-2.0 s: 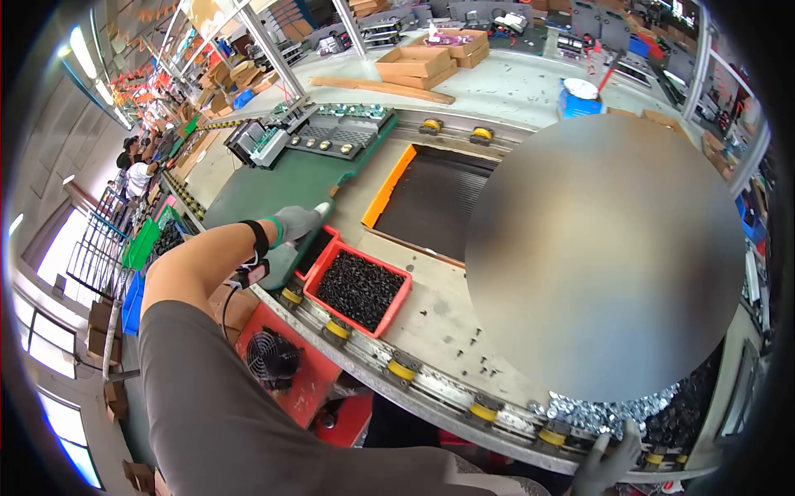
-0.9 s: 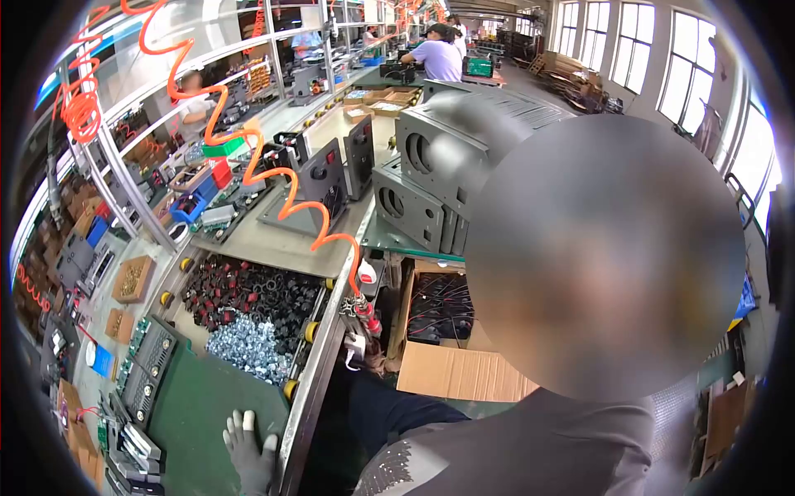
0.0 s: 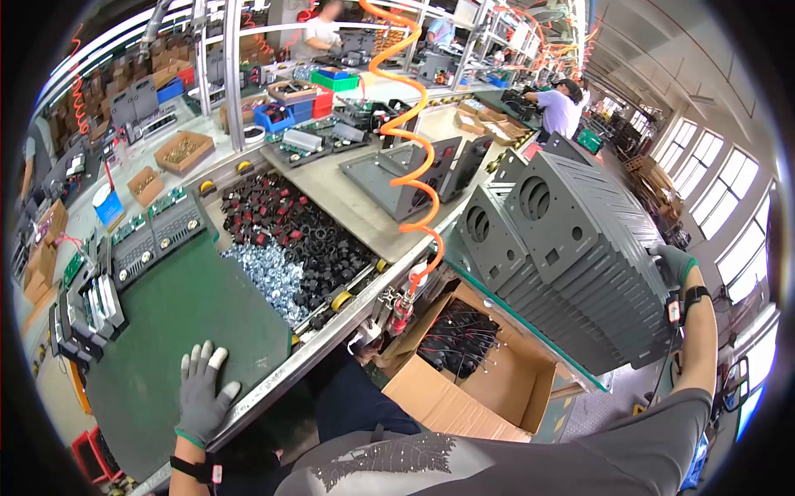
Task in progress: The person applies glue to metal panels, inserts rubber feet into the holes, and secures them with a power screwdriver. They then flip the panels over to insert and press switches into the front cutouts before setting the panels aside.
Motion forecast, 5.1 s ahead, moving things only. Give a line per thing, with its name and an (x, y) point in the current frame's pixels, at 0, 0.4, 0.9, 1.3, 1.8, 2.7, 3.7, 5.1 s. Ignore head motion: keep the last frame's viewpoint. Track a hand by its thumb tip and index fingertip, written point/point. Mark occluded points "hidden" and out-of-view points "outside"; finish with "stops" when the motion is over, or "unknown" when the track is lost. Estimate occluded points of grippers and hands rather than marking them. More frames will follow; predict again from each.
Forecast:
gray bent metal panel: (658, 275) (657, 266) (679, 233) (719, 164) (86, 394) (172, 391) stops
gray bent metal panel: (658, 275) (657, 267) (681, 233) (726, 165) (260, 231) (230, 356) (215, 352) (215, 352)
left hand: (236, 388)/(221, 353) (235, 386)/(221, 352) (235, 387)/(220, 354) (196, 364)/(199, 340) unknown
right hand: (651, 250)/(651, 262) (654, 253)/(653, 260) (686, 239)/(684, 243) (741, 207)/(735, 195) (228, 413)/(178, 412) (239, 381)/(243, 368) (233, 439)/(186, 413) unknown

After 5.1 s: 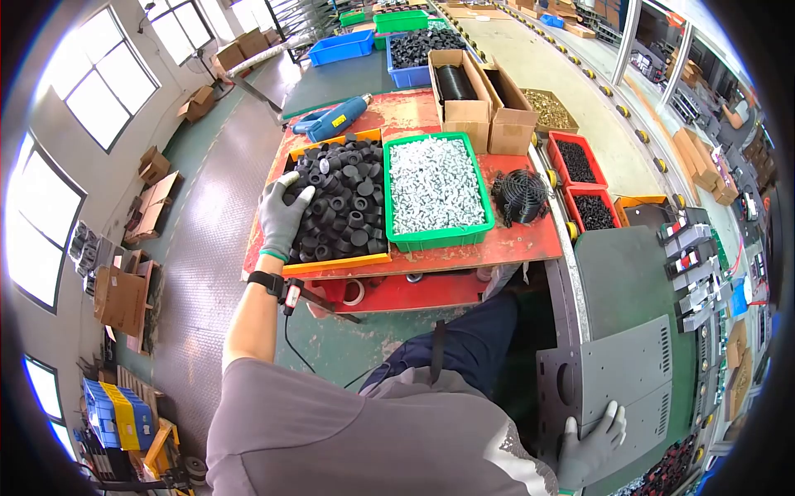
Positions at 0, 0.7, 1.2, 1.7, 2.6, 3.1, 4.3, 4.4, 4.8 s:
red pneumatic screwdriver: outside outside outside outside outside (625, 487) outside outside outside
black rubber foot: hidden hidden hidden hidden hidden hidden hidden (314, 194) (461, 294)
black rubber foot: hidden hidden hidden hidden (616, 365) hidden (633, 360) stops
left hand: (310, 190)/(297, 176) (307, 164)/(305, 159) (332, 118)/(347, 113) (652, 418)/(655, 411) (616, 387)/(659, 352) (644, 366)/(652, 347) (296, 179)/(302, 160) (317, 213)/(323, 186) (347, 216)/(359, 192)

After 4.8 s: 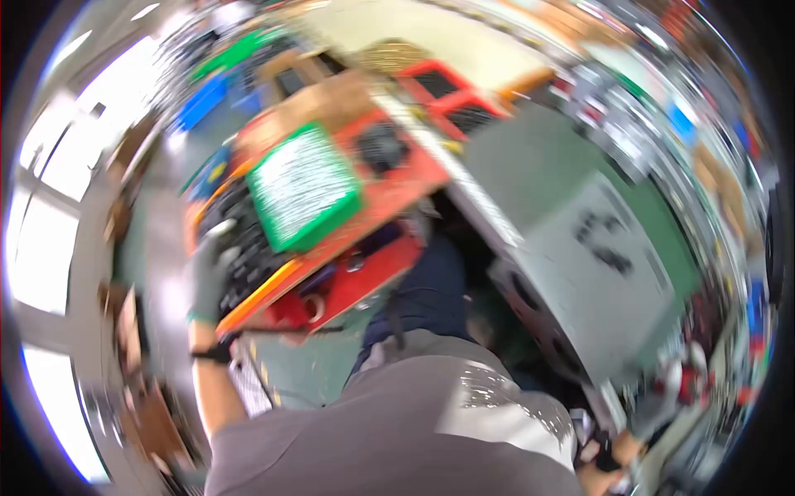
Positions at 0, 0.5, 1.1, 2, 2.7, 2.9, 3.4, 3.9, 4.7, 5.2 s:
red pneumatic screwdriver: (683, 378) (674, 391) (672, 391) (674, 385) (674, 382) (674, 382) (684, 371) hidden (690, 435) (691, 439)
black rubber foot: (349, 265) (573, 279) stops
handful of silver screws: hidden hidden hidden (282, 169) (261, 171) (260, 166) (400, 231) (611, 340) (603, 347) hidden
left hand: (235, 252)/(233, 227) (579, 281)/(589, 274) (284, 161)/(279, 138) (288, 168)/(291, 160) (256, 149)/(268, 149) (249, 145)/(267, 144) (390, 77)/(406, 89) (642, 332)/(630, 351) (635, 332)/(620, 346) (592, 270)/(592, 274)
right hand: (677, 367)/(694, 349) (654, 369)/(679, 358) (656, 374)/(674, 355) (659, 365)/(676, 349) (658, 364)/(676, 346) (659, 364)/(676, 346) (659, 357)/(684, 341) (697, 447)/(716, 416) (662, 415)/(689, 382) (654, 430)/(690, 400)

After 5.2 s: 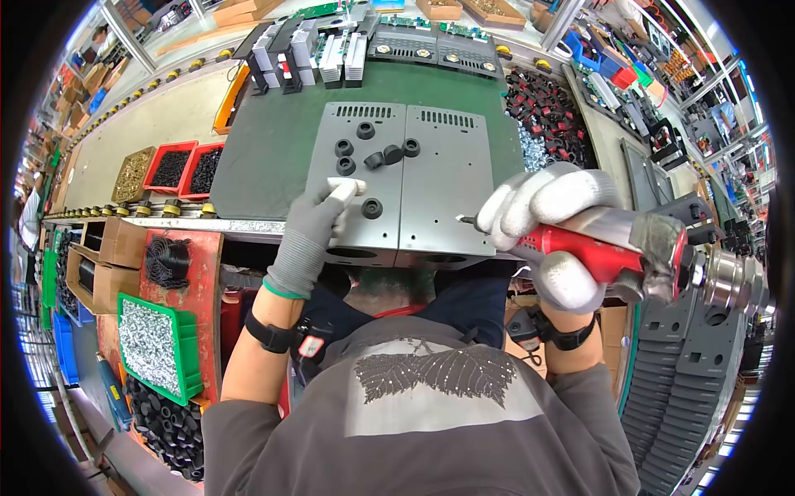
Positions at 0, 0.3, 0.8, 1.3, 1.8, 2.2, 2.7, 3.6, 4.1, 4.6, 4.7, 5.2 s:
red pneumatic screwdriver: (596, 252) (598, 253) (577, 229) (556, 200) (574, 189) (614, 215) (613, 219) (588, 222) (507, 213) (451, 189) (450, 184) (444, 172)
black rubber foot: (371, 208) (406, 213) (488, 241) stops
black rubber foot: (374, 161) (374, 161) (374, 161) (374, 161) (374, 161) (374, 161) (374, 161) (374, 159) (402, 230) (408, 238) stops
left hand: (356, 193)/(367, 193) (411, 227)/(398, 205) (484, 251)/(478, 237) (487, 263)/(469, 244) (478, 238)/(475, 227) (470, 197)/(488, 218) (455, 193)/(472, 219) (377, 171)/(368, 157) (406, 244)/(398, 221) (413, 256)/(397, 238) stops
right hand: (534, 278)/(547, 207) (546, 262)/(549, 215) (522, 232)/(535, 205) (505, 216)/(512, 196) (518, 211)/(522, 185) (560, 222)/(555, 169) (570, 219)/(560, 164) (530, 233)/(526, 179) (439, 236)/(436, 195) (400, 216)/(400, 189) (397, 212)/(396, 187) (398, 210)/(396, 186)

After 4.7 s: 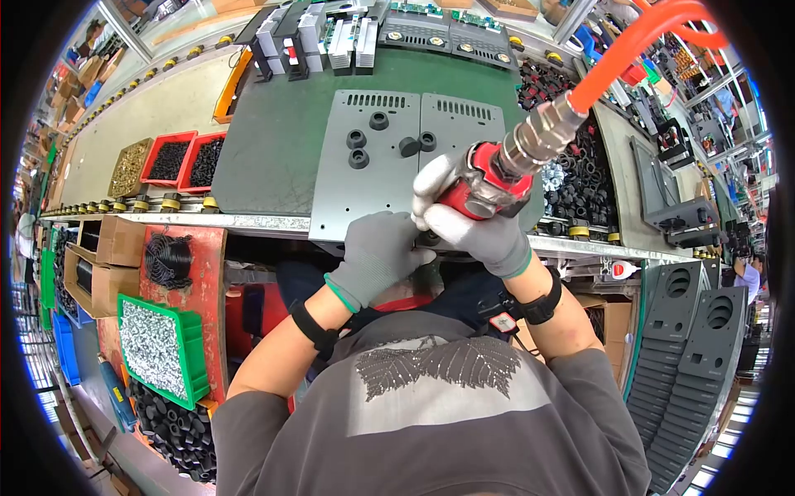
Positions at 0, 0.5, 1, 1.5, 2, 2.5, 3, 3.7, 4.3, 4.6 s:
red pneumatic screwdriver: (482, 186) (476, 174) (619, 202) (649, 209) (640, 202) (623, 195) (595, 188) (625, 200) (600, 205) (556, 205)
black rubber foot: (409, 146) (409, 146) (409, 146) (409, 146) (409, 146) (409, 146) (409, 146) (409, 146) (414, 169) (395, 203)
handful of silver screws: hidden hidden (452, 231) (448, 217) (434, 216) (440, 220) (440, 217) (439, 212) hidden hidden
left hand: (430, 256)/(413, 236) (430, 254)/(411, 235) (467, 212)/(482, 210) (455, 184)/(477, 195) (442, 177)/(466, 185) (444, 177)/(460, 196) (468, 195)/(471, 200) (450, 163)/(461, 185) (415, 182)/(412, 163) (399, 213)/(391, 188)
right hand: (424, 213)/(425, 187) (427, 212)/(425, 187) (538, 220)/(542, 170) (600, 210)/(590, 158) (590, 204)/(576, 152) (550, 202)/(554, 147) (539, 207)/(549, 167) (552, 201)/(574, 164) (540, 216)/(539, 161) (477, 222)/(483, 186)

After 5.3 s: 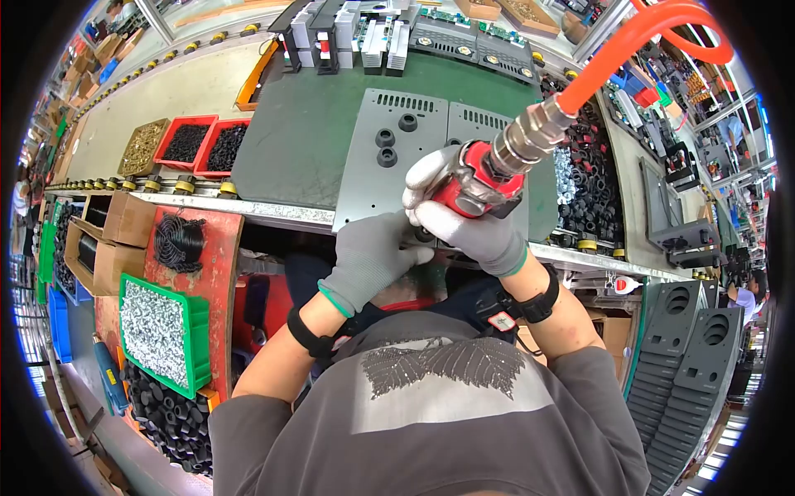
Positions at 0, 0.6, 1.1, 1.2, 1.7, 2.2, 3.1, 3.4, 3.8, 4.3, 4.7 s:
red pneumatic screwdriver: (475, 184) (468, 163) (582, 177) (614, 187) (660, 219) (643, 202) (607, 198) (556, 190) (568, 189) (640, 198) (650, 208)
black rubber foot: (421, 233) (423, 233) hidden hidden hidden (463, 241) (463, 241) (463, 241) (463, 241) hidden hidden
handful of silver screws: hidden hidden hidden hidden (464, 228) (441, 218) (444, 228) (440, 231) (442, 232) (461, 230) (473, 230)
left hand: (421, 250)/(409, 234) (419, 251)/(403, 231) (459, 181)/(457, 166) (466, 197)/(463, 185) (479, 184)/(497, 207) (453, 174)/(463, 190) (466, 194)/(475, 206) (454, 195)/(469, 204) (461, 197)/(469, 209) (472, 195)/(488, 208) (485, 192)/(502, 206)
right hand: (421, 209)/(421, 182) (421, 199)/(417, 174) (539, 205)/(556, 161) (568, 213)/(585, 165) (597, 221)/(613, 178) (585, 206)/(588, 161) (552, 204)/(562, 174) (508, 207)/(512, 181) (520, 202)/(526, 179) (582, 196)/(595, 162) (606, 210)/(600, 167)

